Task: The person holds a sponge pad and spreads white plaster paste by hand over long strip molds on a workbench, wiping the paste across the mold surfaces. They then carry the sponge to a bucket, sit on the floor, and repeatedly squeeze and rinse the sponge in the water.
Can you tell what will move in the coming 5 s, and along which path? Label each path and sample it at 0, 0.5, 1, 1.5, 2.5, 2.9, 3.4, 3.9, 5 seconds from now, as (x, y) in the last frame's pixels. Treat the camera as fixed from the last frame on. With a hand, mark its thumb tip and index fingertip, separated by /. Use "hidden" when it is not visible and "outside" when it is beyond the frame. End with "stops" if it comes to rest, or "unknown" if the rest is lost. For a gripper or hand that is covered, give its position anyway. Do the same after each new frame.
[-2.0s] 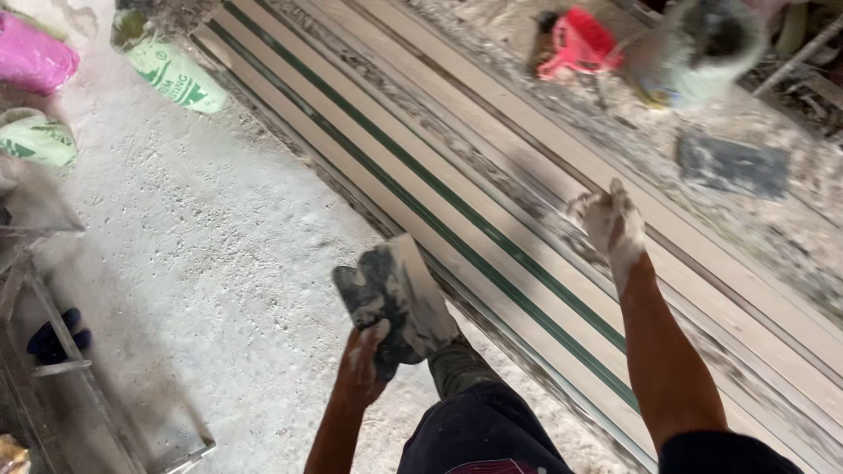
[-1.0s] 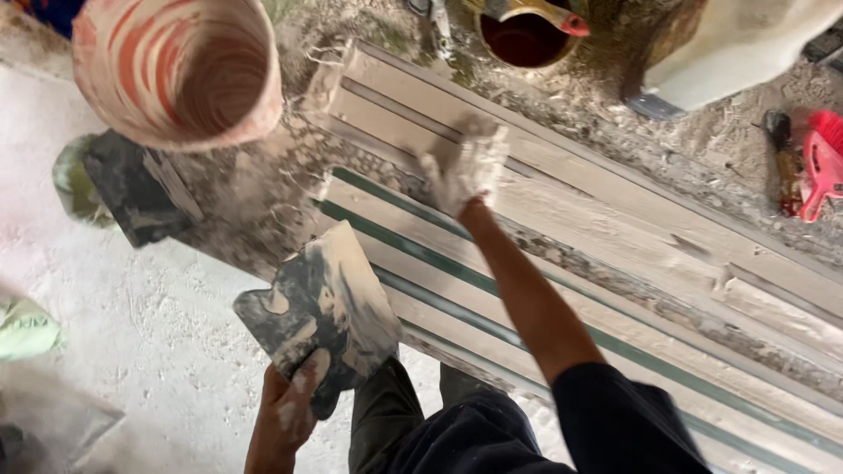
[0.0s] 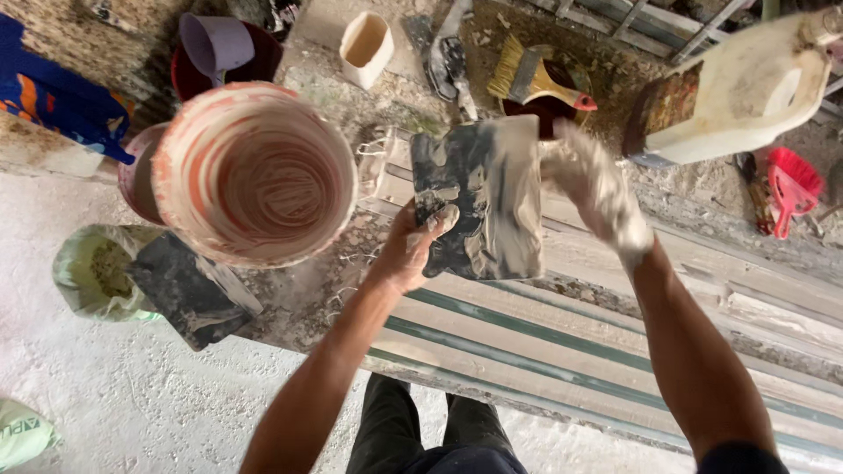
dark plaster-smeared flat scraper: (478, 198) (405, 165) (354, 273) (387, 234) (502, 200) (502, 190) (409, 149) (462, 219) (434, 184)
left hand: (449, 215)/(448, 202) (389, 209)/(383, 194) (345, 308)/(347, 301) (377, 278)/(366, 259) (484, 225)/(477, 196) (480, 204)/(472, 179) (408, 186)/(380, 155) (463, 257)/(461, 235) (366, 175)/(351, 155)
right hand: (608, 208)/(551, 141) (516, 185)/(514, 198) (395, 212)/(416, 169) (515, 184)/(457, 207) (596, 154)/(556, 69) (688, 169)/(634, 114) (533, 199)/(526, 207) (509, 243)/(497, 185) (462, 168)/(437, 176)

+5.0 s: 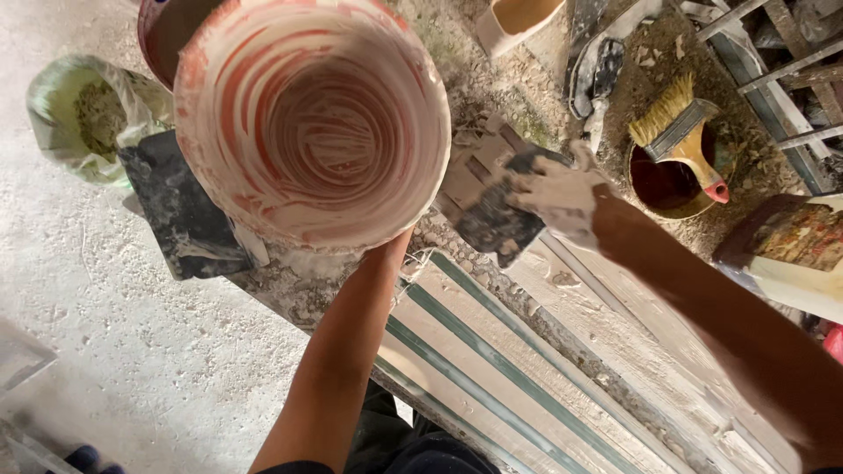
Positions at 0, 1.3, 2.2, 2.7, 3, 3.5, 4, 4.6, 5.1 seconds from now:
dark plaster-smeared flat scraper: (504, 207) (578, 266) (504, 180) (598, 271) (658, 331) (760, 424) outside outside outside
left hand: (437, 164)/(431, 135) (440, 157)/(441, 121) (515, 232)/(495, 215) (612, 323)/(583, 287) (680, 385)/(644, 350) outside/(749, 437) outside outside outside
right hand: (544, 207)/(511, 199) (589, 264)/(562, 242) (469, 218)/(477, 190) (553, 288)/(559, 261) (613, 346)/(616, 319) (715, 421)/(723, 394) outside outside outside

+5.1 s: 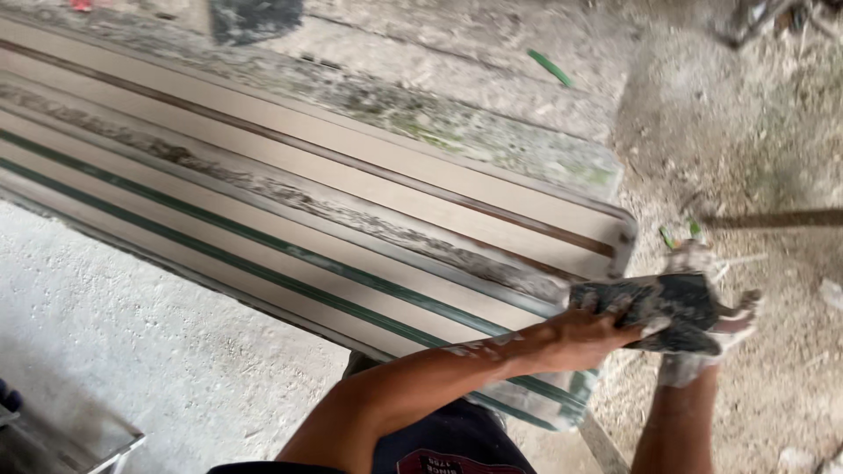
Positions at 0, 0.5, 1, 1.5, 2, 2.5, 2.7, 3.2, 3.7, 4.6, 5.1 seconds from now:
dark plaster-smeared flat scraper: (645, 313) (257, 266) (49, 172) outside outside outside outside outside outside (2, 11) outside
left hand: (596, 336)/(655, 329) (236, 305)/(247, 282) (38, 203)/(64, 198) outside outside outside outside outside outside outside/(15, 36) outside
right hand: (733, 275)/(720, 270) (407, 165)/(402, 176) outside outside (40, 85)/(56, 88) outside outside outside outside (0, 9)/outside outside

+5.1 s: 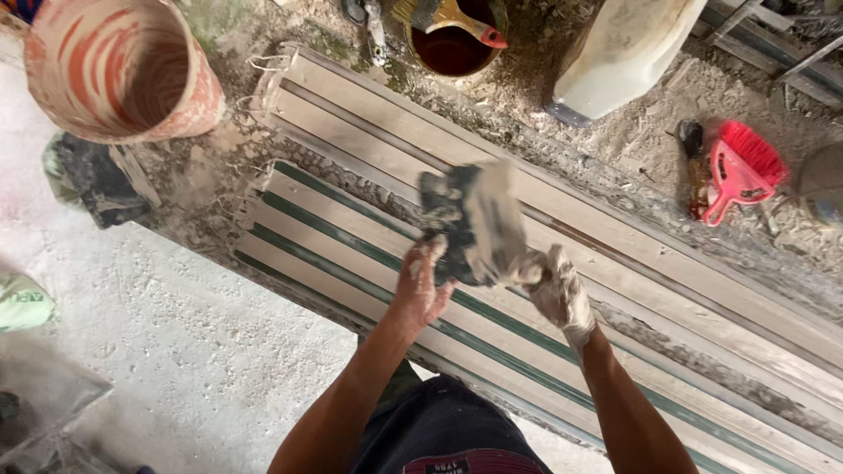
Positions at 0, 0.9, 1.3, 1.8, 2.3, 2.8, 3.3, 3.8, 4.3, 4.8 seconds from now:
dark plaster-smeared flat scraper: (472, 224) (290, 189) (352, 146) (325, 93) (331, 98) (441, 156) (600, 248) (511, 193) (255, 186) (340, 116)
left hand: (450, 275)/(444, 243) (283, 230)/(291, 234) (352, 189)/(353, 171) (353, 120)/(343, 102) (356, 134)/(350, 112) (461, 187)/(449, 160) (617, 291)/(604, 273) (464, 224)/(470, 215) (252, 236)/(259, 228) (348, 160)/(351, 126)
right hand: (572, 269)/(535, 259) (389, 162)/(393, 128) (435, 167)/(454, 98) (356, 89)/(342, 83) (359, 82)/(336, 88) (475, 144)/(458, 142) (614, 244)/(594, 226) (611, 217)/(571, 201) (309, 144)/(319, 105) (367, 121)/(336, 75)

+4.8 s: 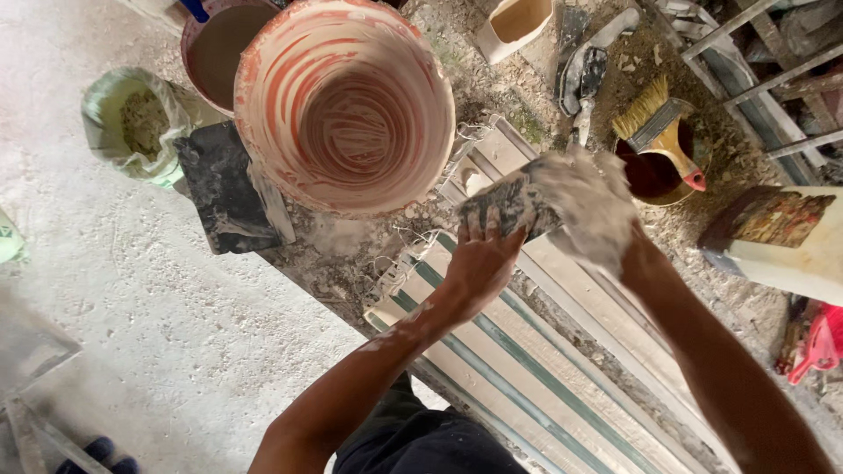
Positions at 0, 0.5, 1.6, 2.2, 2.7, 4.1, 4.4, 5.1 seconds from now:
dark plaster-smeared flat scraper: (514, 204) (517, 201) (574, 253) (706, 387) outside outside outside outside
left hand: (507, 248)/(521, 217) (534, 243)/(527, 215) (601, 296)/(587, 269) (729, 437)/(708, 412) outside outside outside outside
right hand: (538, 217)/(534, 170) (550, 202)/(519, 184) (614, 258)/(587, 244) (727, 388)/(711, 382) (819, 462)/(813, 446) outside outside outside

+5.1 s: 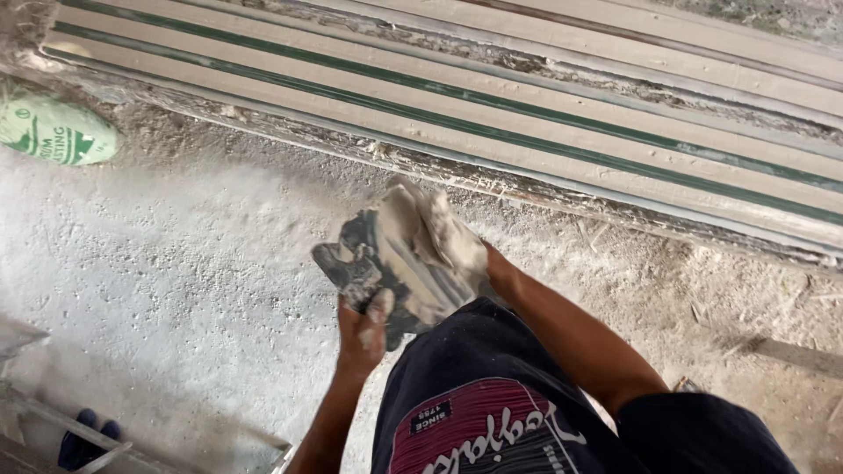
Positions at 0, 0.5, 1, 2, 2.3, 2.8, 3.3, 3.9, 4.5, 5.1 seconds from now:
dark plaster-smeared flat scraper: (393, 267) (364, 262) (356, 281) (403, 248) (457, 206) (455, 188) (366, 135) (285, 188) (337, 173) (467, 181)
left hand: (389, 298)/(382, 278) (349, 303)/(344, 270) (313, 303)/(313, 272) (389, 280)/(381, 269) (449, 252)/(446, 231) (427, 202)/(417, 181) (353, 159)/(330, 149) (294, 256)/(268, 214) (327, 202)/(312, 188) (469, 209)/(449, 197)
right hand: (440, 208)/(409, 177) (430, 223)/(376, 201) (426, 211)/(387, 215) (563, 263)/(533, 269) (516, 227)/(499, 190) (545, 161)/(516, 147) (536, 265)/(531, 261) (567, 237)/(563, 224) (688, 185)/(723, 173) (535, 185)/(554, 157)

